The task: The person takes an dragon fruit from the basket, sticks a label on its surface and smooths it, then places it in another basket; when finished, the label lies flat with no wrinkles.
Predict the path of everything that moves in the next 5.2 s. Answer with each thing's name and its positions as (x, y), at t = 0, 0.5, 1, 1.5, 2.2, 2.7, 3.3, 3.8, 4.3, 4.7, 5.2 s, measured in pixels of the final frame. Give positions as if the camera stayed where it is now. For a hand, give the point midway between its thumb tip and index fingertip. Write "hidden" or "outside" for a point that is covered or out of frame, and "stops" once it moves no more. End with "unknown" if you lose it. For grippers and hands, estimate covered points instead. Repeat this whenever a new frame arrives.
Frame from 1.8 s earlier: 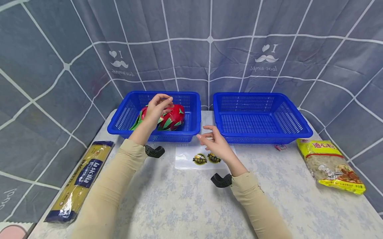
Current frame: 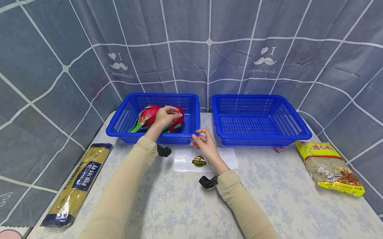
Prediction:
red dragon fruit: (175, 121) (175, 121) (173, 118) (168, 101) (199, 160) (207, 184) (206, 183) (206, 183) (206, 186) (204, 191) (204, 190)
left hand: (178, 113) (180, 114) (173, 108) (164, 87) (196, 142) (211, 171) (200, 183) (196, 183) (196, 175) (195, 174) (199, 189)
right hand: (193, 134) (193, 134) (193, 134) (195, 133) (214, 145) (217, 177) (217, 180) (217, 180) (218, 176) (217, 178) (218, 183)

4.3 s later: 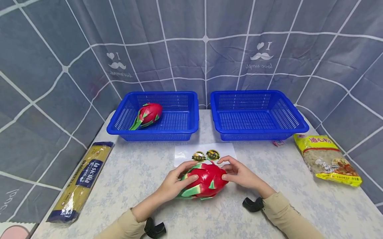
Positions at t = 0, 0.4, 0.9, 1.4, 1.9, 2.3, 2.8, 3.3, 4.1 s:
left hand: (196, 171) (195, 170) (199, 183) (196, 181) (196, 186) (195, 184) (177, 156) stops
right hand: (218, 171) (216, 173) (218, 177) (219, 178) (218, 179) (218, 177) (219, 153) (214, 153) (215, 151)

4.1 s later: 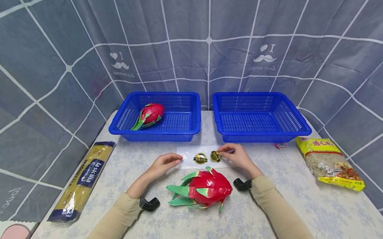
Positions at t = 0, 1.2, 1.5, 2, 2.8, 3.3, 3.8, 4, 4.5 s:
round black and gold label: (215, 157) (214, 184) stops
left hand: (178, 160) (198, 181) (198, 182) (199, 181) (200, 183) (204, 183) (207, 183) (208, 183) (204, 181)
right hand: (217, 153) (211, 176) (210, 176) (209, 177) (209, 180) (213, 183) (210, 185) (209, 183) (214, 182)

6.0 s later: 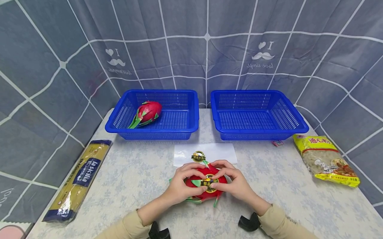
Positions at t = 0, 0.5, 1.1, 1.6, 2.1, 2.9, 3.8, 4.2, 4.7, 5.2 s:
left hand: (205, 184) (205, 181) (202, 180) (204, 180) (200, 175) (200, 177) (200, 176) (200, 178) (203, 180) (202, 177)

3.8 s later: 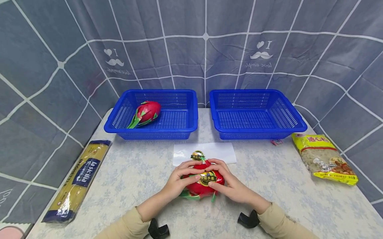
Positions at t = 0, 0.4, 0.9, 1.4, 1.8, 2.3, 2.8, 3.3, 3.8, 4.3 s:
red dragon fruit: (203, 181) (204, 181) (204, 181) (206, 182) (226, 176) (254, 107) (243, 117) stops
round black and gold label: (208, 178) (208, 179) (208, 180) (211, 180) (238, 168) (267, 103) (245, 115) (244, 119) stops
left hand: (200, 175) (200, 177) (203, 179) (202, 176) (200, 151) (216, 130) (218, 128) (217, 131) (181, 112) (154, 100)
right hand: (206, 177) (207, 179) (204, 181) (212, 180) (237, 166) (266, 103) (245, 114) (241, 117) (211, 121) (199, 128)

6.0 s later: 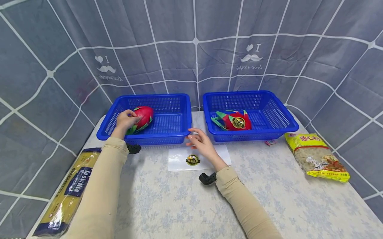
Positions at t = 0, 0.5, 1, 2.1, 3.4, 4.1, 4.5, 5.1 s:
red dragon fruit: (141, 118) (144, 116) (179, 121) (204, 182) (203, 183) (202, 183) (200, 179) (199, 178)
round black and gold label: (192, 160) (192, 160) (192, 160) (192, 160) (196, 157) (214, 180) (211, 178) (207, 177)
left hand: (135, 117) (135, 109) (163, 114) (187, 179) (174, 161) (200, 179) (196, 174) (195, 172)
right hand: (187, 133) (187, 133) (202, 125) (216, 170) (200, 158) (215, 173) (211, 170) (205, 180)

